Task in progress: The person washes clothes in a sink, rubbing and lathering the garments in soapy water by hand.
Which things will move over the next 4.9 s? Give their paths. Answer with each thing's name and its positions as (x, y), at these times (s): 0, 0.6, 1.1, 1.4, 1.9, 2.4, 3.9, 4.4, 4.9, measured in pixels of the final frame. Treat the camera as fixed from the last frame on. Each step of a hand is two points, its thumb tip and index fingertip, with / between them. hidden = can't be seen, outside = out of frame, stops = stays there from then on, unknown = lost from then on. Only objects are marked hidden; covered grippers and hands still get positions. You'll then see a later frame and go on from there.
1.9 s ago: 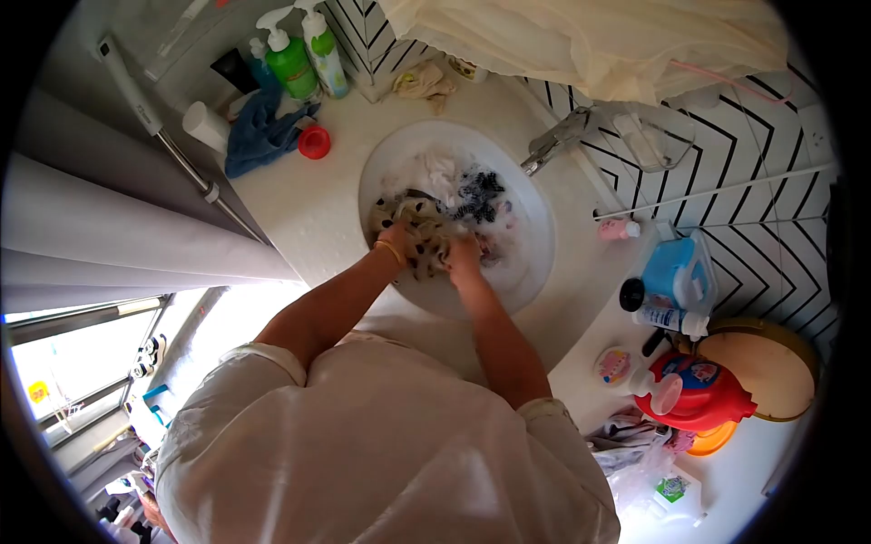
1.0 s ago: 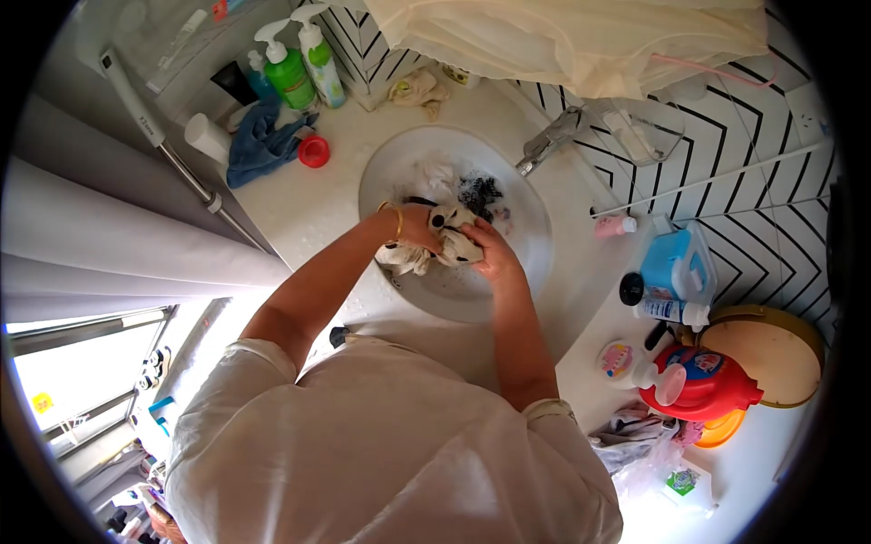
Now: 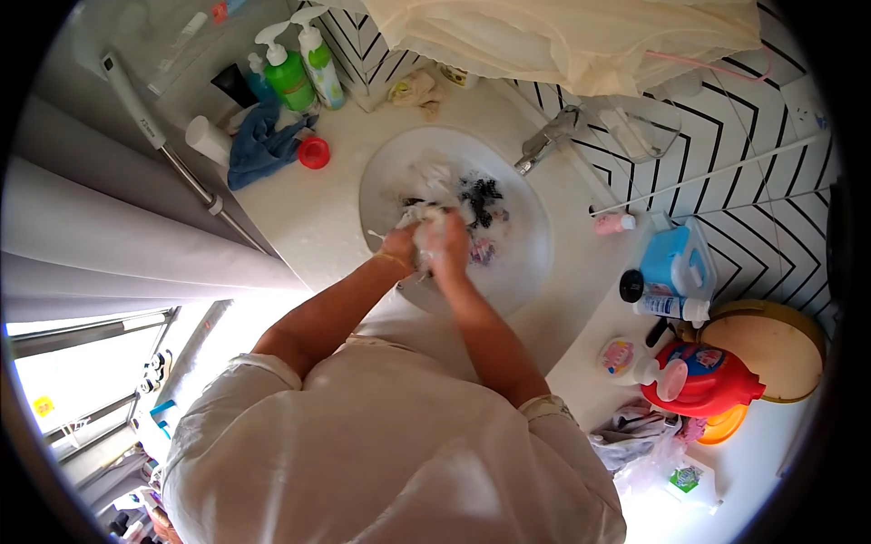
cream garment with black spots: (421, 226) (435, 237) (426, 238) (436, 237) (439, 233) (428, 234) (411, 228) (424, 219) (423, 226)
left hand: (426, 230)/(431, 221) (431, 215)/(414, 196) (415, 208)/(432, 222) (429, 236)/(431, 221) (434, 205)/(418, 189) (410, 207)/(425, 224) (416, 212)/(433, 216) (426, 209)/(431, 207) (408, 205)/(398, 221)
right hand: (433, 223)/(445, 213) (449, 230)/(458, 234) (433, 249)/(434, 239) (445, 213)/(456, 223) (461, 222)/(461, 232) (440, 248)/(443, 243) (415, 245)/(412, 233) (425, 234)/(433, 228) (444, 251)/(446, 237)

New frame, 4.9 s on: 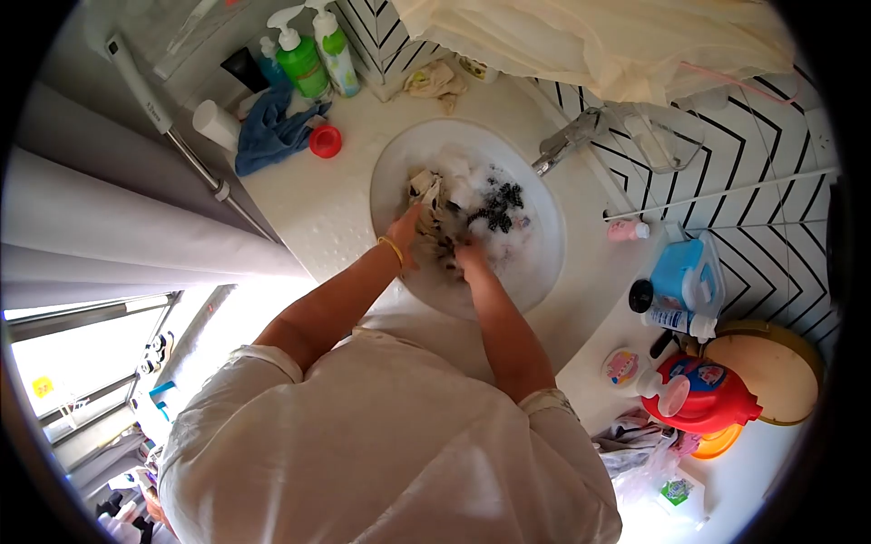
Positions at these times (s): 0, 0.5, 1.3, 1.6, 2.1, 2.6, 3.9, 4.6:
cream garment with black spots: (434, 222) (445, 232) (430, 225) (419, 230) (418, 210) (432, 214) (434, 217) (440, 226)
left hand: (421, 200)/(409, 215) (434, 221)/(438, 213) (416, 202)/(398, 210) (419, 202)/(440, 210) (429, 205)/(436, 201) (424, 211)/(409, 196) (429, 204)/(410, 189) (431, 201)/(436, 196)
right hand: (454, 248)/(456, 233) (458, 207)/(465, 212) (445, 248)/(450, 239) (422, 245)/(426, 230) (421, 225)/(432, 222) (450, 247)/(450, 244) (452, 251)/(454, 248) (455, 199)/(461, 204)

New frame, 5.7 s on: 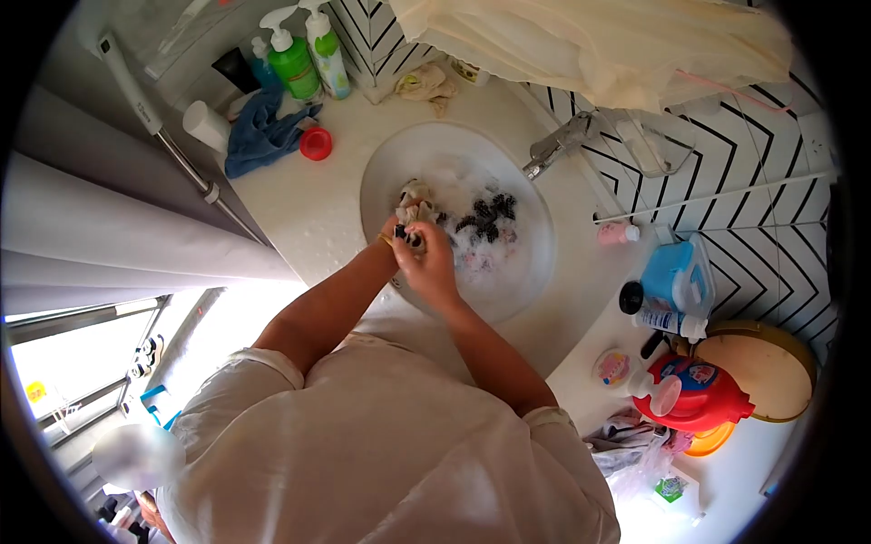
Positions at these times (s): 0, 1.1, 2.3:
cream garment with black spots: (414, 215) (447, 224) (423, 217)
left hand: (416, 198)/(435, 204) (426, 238)/(433, 192) (439, 229)/(447, 211)
right hand: (415, 233)/(420, 221) (472, 240)/(477, 215) (418, 228)/(431, 210)

